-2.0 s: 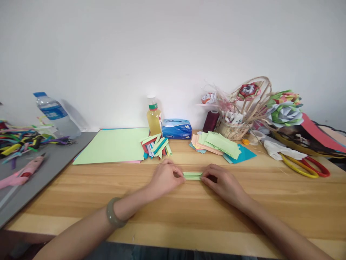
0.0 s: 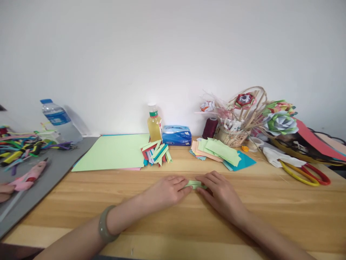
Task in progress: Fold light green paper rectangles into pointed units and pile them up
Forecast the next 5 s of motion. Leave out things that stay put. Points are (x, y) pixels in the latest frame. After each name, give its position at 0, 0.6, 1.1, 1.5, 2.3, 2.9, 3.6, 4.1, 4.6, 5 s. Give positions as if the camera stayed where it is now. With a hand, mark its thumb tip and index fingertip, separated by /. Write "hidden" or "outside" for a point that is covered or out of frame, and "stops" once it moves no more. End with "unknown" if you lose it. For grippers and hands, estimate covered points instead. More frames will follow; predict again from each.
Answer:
left hand: (183, 193)/(190, 187) (182, 192)/(192, 188) (179, 191)/(190, 188) (179, 192)/(190, 189) (179, 191)/(190, 189) (179, 193)/(189, 188) (174, 191)/(182, 191) (184, 189)/(181, 190) (187, 185)/(185, 184) (187, 178)/(183, 179)
right hand: (199, 186)/(195, 181) (200, 187)/(201, 190) (200, 185)/(201, 189) (200, 185)/(201, 189) (206, 182)/(203, 185) (192, 209)/(187, 182) (203, 217)/(195, 183) (201, 191)/(195, 188) (199, 181)/(194, 183) (199, 179)/(196, 182)

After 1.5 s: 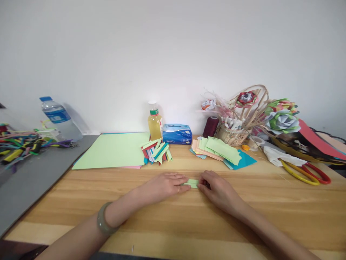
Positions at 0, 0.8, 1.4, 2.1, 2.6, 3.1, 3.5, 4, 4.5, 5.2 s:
left hand: (180, 190)/(190, 187) (180, 189)/(190, 187) (179, 191)/(190, 186) (175, 189)/(183, 189) (184, 187)/(182, 188) (188, 183)/(186, 182) (187, 177)/(183, 178) (187, 176)/(185, 175) (182, 180)/(187, 177) (172, 183)/(179, 178)
right hand: (201, 183)/(202, 188) (206, 181)/(204, 184) (192, 207)/(188, 180) (204, 215)/(196, 182) (201, 189)/(196, 186) (200, 180)/(195, 182) (200, 178)/(196, 180) (202, 181)/(194, 179) (216, 189)/(201, 184) (220, 190)/(203, 180)

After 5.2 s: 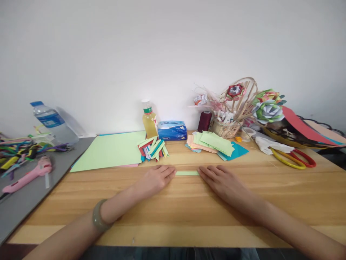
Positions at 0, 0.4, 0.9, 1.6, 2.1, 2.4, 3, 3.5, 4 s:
light green paper rectangle: (187, 173) (191, 168) (193, 169) (194, 184) (195, 181) (195, 177) (194, 177) (195, 192) hidden
left hand: (169, 177)/(175, 172) (179, 173)/(183, 169) (186, 169)/(185, 171) (189, 184)/(189, 189) (191, 180)/(186, 186) (187, 174)/(181, 181) (194, 177)/(191, 186) (191, 191)/(189, 202) (143, 139)/(142, 141)
right hand: (214, 180)/(198, 173) (213, 174)/(199, 168) (200, 168)/(195, 163) (206, 187)/(206, 199) (203, 181)/(209, 195) (206, 174)/(215, 189) (198, 179)/(204, 188) (197, 190)/(205, 202) (197, 166)/(198, 172)

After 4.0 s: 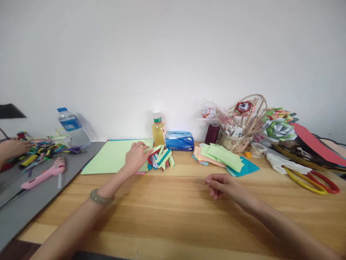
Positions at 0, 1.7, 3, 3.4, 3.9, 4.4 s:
left hand: (151, 148)/(149, 149) (157, 158)/(159, 147) (153, 162)/(151, 162) (184, 174)/(183, 177) (194, 185)/(193, 187) (196, 182)/(200, 175)

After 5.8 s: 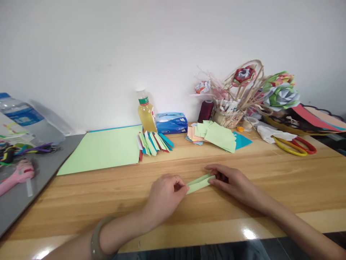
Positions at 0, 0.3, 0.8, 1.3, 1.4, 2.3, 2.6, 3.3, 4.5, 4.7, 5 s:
light green paper rectangle: (198, 183) (199, 187) (201, 190) (200, 192) (200, 191) (199, 191) (200, 190) (195, 190) (195, 185) (195, 161) (191, 159)
left hand: (185, 187)/(186, 192) (185, 191)/(185, 191) (184, 196)/(188, 199) (181, 196)/(186, 198) (182, 196)/(186, 199) (182, 194)/(187, 196) (182, 193)/(189, 196) (183, 195)/(188, 200) (175, 203)/(181, 190) (189, 178)/(192, 163) (187, 176)/(188, 162)
right hand: (209, 178)/(204, 169) (211, 181)/(211, 178) (214, 188)/(216, 188) (214, 188)/(215, 184) (214, 187)/(214, 184) (215, 185)/(215, 184) (215, 185)/(216, 186) (203, 203)/(198, 190) (213, 224)/(205, 185) (200, 189)/(195, 164) (202, 177)/(195, 160)

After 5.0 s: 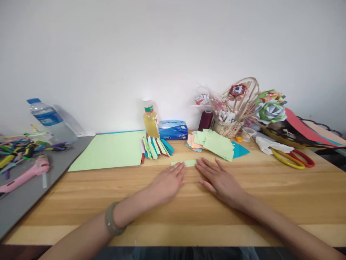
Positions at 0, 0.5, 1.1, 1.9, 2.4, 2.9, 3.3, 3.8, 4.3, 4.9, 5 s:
light green paper rectangle: (188, 163) (183, 164) (184, 164) (185, 164) (185, 161) (187, 164) (185, 168) (192, 161) (185, 149) stops
left hand: (185, 179)/(186, 166) (175, 178)/(177, 167) (170, 177)/(173, 168) (178, 164)/(177, 166) (179, 158)/(180, 162) (183, 161)/(184, 166) (183, 163)/(178, 168) (172, 158)/(173, 163) (193, 163)/(195, 155) (189, 155)/(191, 155) (189, 154)/(190, 154)
right hand: (198, 181)/(193, 166) (180, 193)/(176, 168) (203, 181)/(195, 166) (192, 162)/(193, 166) (195, 157)/(195, 163) (193, 161)/(192, 164) (193, 163)/(191, 166) (202, 157)/(204, 160) (193, 152)/(190, 154) (189, 156)/(187, 159) (190, 155)/(188, 159)

